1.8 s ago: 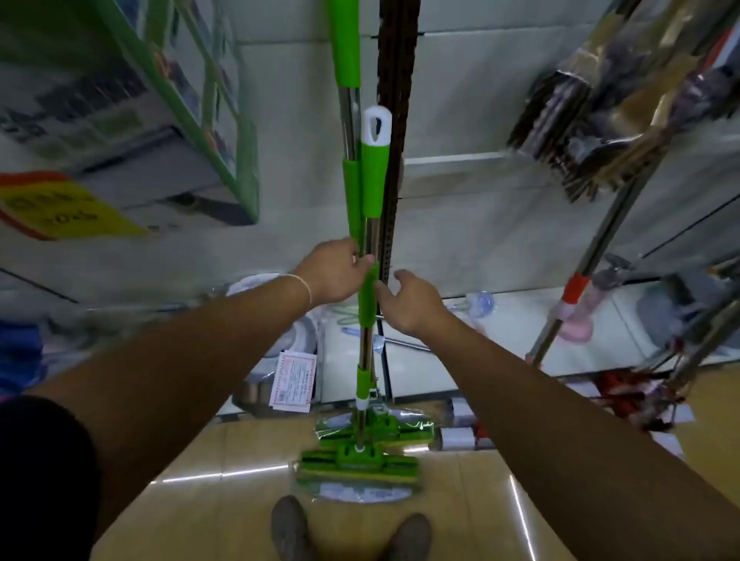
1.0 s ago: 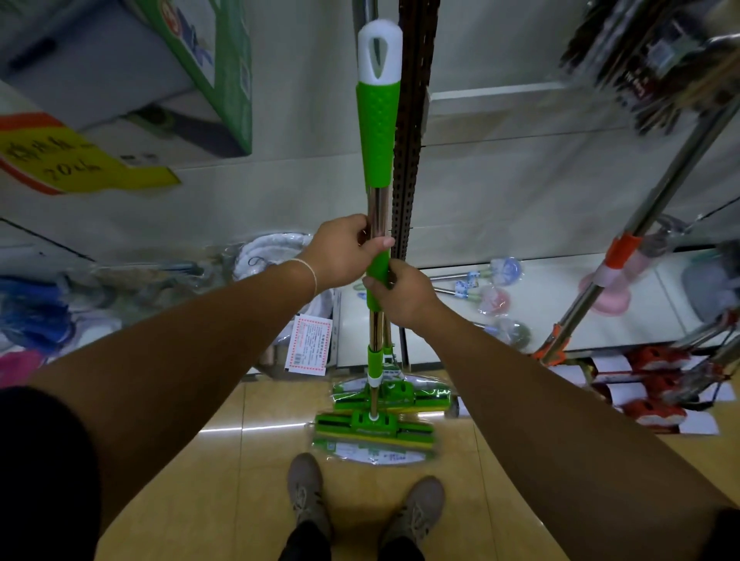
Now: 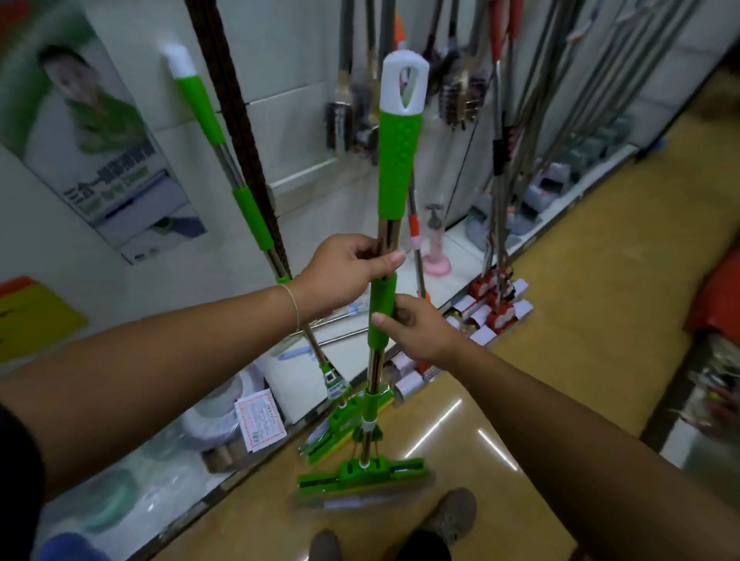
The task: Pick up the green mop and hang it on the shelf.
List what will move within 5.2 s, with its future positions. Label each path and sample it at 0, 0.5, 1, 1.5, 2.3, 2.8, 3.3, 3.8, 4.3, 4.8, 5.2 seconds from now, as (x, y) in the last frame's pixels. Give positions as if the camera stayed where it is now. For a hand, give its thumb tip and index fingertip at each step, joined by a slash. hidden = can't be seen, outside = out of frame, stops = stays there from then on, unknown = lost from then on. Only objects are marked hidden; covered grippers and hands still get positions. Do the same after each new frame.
green sponge mop with squeeze lever: (376, 364) (565, 304) outside outside outside outside outside outside outside outside outside
left hand: (403, 253)/(395, 267) (703, 141)/(689, 160) outside outside outside outside outside outside outside outside outside
right hand: (374, 316)/(377, 319) (584, 234)/(576, 241) outside outside outside outside outside outside outside outside outside

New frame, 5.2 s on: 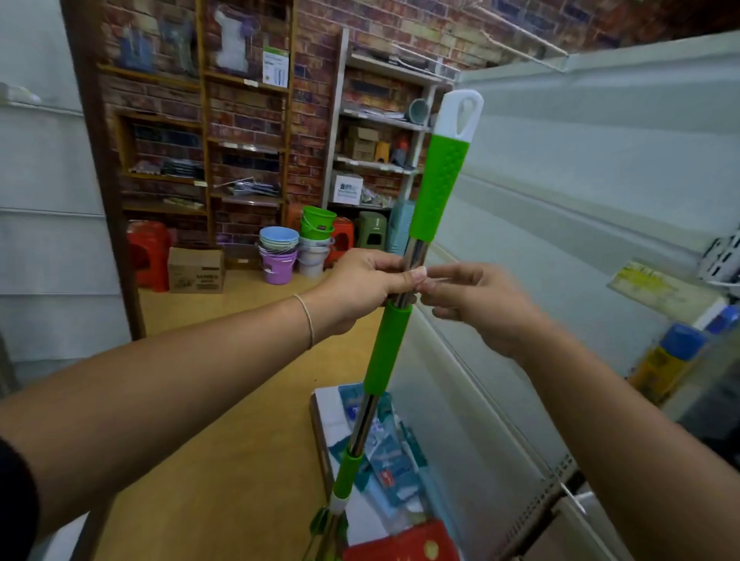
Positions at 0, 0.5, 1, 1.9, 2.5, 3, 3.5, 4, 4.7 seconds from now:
green sponge mop with squeeze lever: (364, 421) (402, 353) (429, 317) (502, 306) (538, 305) (577, 316) (611, 316) (628, 319) (622, 308)
left hand: (423, 272)/(429, 273) (466, 227)/(463, 227) (505, 177)/(504, 195) (631, 124)/(638, 132) (671, 121)/(674, 138) (707, 153)/(702, 160) (729, 160)/(731, 164) outside (676, 189)/(687, 191)
right hand: (420, 290)/(419, 277) (444, 173)/(458, 190) (491, 141)/(495, 163) (618, 68)/(625, 88) (656, 78)/(669, 99) (687, 110)/(707, 128) (708, 127)/outside (726, 132)/outside (726, 137)/outside

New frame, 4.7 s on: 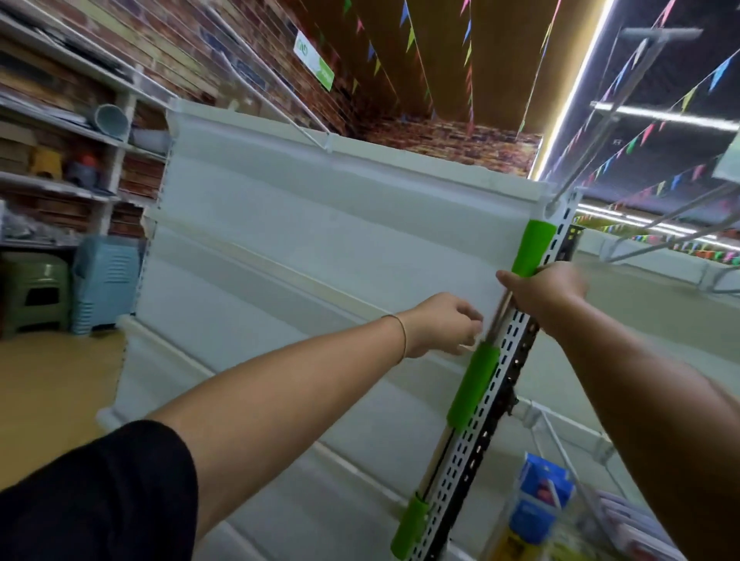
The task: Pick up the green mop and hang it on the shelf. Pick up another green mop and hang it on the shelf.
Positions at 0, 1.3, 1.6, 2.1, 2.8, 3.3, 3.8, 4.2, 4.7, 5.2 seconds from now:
green sponge mop with squeeze lever: (441, 457) (435, 513) (435, 513) hidden hidden hidden hidden hidden hidden hidden
left hand: (478, 327)/(479, 324) outside unknown

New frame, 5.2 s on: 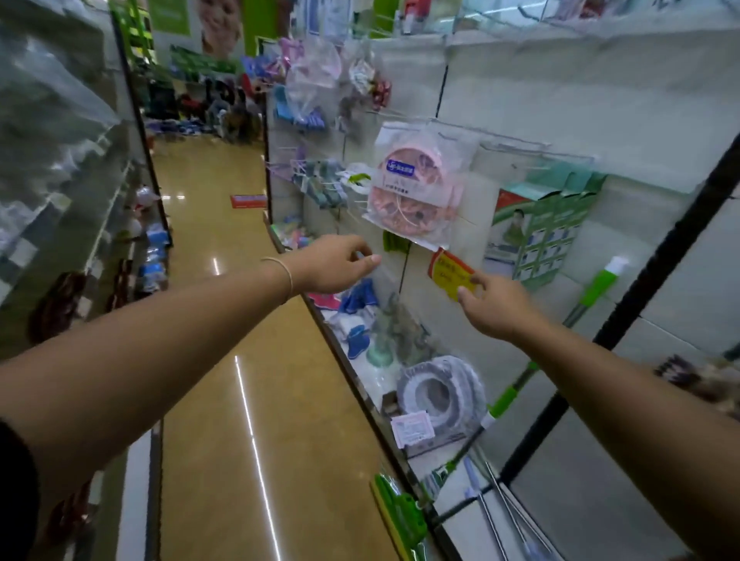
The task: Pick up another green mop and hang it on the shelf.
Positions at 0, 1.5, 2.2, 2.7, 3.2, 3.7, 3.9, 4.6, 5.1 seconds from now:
green sponge mop with hinged head: (504, 400) (504, 400) (507, 401) (494, 410) (474, 413) (452, 381) (456, 365) (577, 474) hidden
left hand: (382, 258)/(371, 259) (534, 333)/(531, 332) (541, 361)/(541, 360) (526, 371)/(527, 372) (495, 374)/(492, 373) (473, 340)/(476, 336) (487, 322)/(485, 318) (730, 420)/(731, 430) unknown
right hand: (458, 286)/(472, 279) (558, 354)/(563, 366) (544, 337)/(555, 346) (528, 347)/(535, 355) (501, 350)/(508, 356) (475, 310)/(485, 317) (489, 287)/(496, 294) outside unknown

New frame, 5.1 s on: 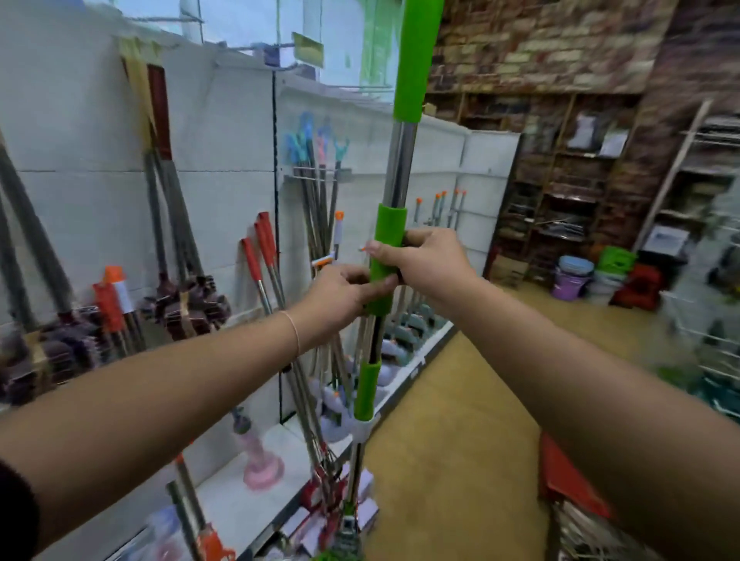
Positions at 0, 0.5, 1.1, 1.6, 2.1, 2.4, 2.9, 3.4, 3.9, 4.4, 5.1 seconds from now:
green sponge mop with hinged head: (368, 384) (495, 331) (508, 302) (505, 273) (519, 257) (536, 252) (549, 255) (547, 243) (558, 241) (593, 247) (626, 245)
left hand: (392, 284)/(390, 288) (527, 249)/(508, 260) (536, 244)/(534, 246) (530, 228)/(530, 229) (546, 198)/(546, 199) (565, 192)/(567, 195) (577, 202)/(578, 204) (582, 202)/(581, 203) (599, 189)/(600, 195) (631, 198)/(634, 202) (671, 191)/(672, 193)
right hand: (368, 247)/(374, 248) (495, 224)/(498, 219) (521, 224)/(526, 222) (522, 215)/(526, 212) (531, 215)/(534, 213) (546, 214)/(547, 213) (577, 207)/(580, 206) (575, 182)/(578, 184) (598, 180)/(598, 184) (633, 184)/(634, 188) (680, 176)/(680, 178)

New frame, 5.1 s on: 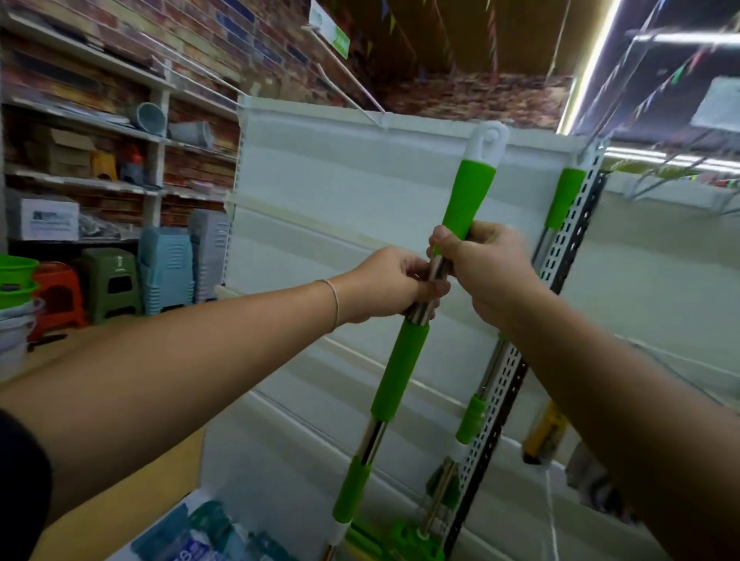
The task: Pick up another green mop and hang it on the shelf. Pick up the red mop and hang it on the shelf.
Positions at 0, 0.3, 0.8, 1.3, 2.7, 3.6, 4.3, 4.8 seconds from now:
green sponge mop with hinged head: (355, 480) (354, 438) (405, 418) (458, 408) (489, 385) (462, 384) (484, 423) hidden
left hand: (443, 286)/(441, 290) (478, 258)/(471, 264) (559, 245)/(546, 250) (578, 234)/(565, 244) (561, 243)/(552, 250) (522, 276)/(517, 294) outside unknown
right hand: (435, 227)/(435, 236) (474, 194)/(469, 206) (551, 178)/(546, 187) (567, 178)/(565, 184) (545, 206)/(554, 214) (601, 279)/(613, 295) outside unknown

